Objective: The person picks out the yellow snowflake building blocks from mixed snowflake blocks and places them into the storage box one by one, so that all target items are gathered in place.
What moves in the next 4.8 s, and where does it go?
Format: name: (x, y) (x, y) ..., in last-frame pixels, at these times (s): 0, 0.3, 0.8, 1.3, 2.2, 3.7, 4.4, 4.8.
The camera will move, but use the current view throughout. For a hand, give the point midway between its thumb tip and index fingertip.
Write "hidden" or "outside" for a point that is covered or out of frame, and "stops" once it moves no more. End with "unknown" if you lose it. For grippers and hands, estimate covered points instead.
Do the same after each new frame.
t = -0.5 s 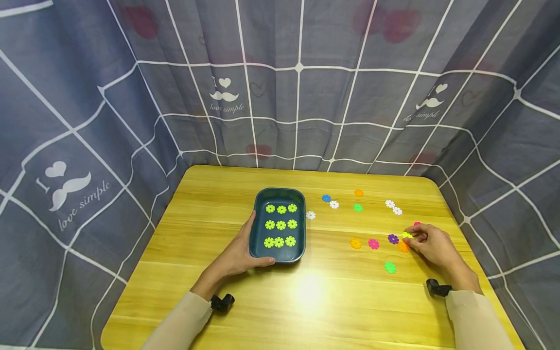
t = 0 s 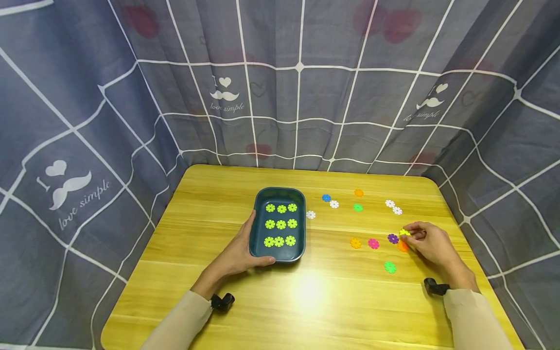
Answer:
yellow snowflake block: (404, 232) (401, 230) (395, 228) (385, 226) (369, 227) (342, 228) (328, 232) (318, 233)
right hand: (403, 236) (400, 235) (393, 233) (383, 229) (367, 230) (340, 233) (325, 236) (316, 237)

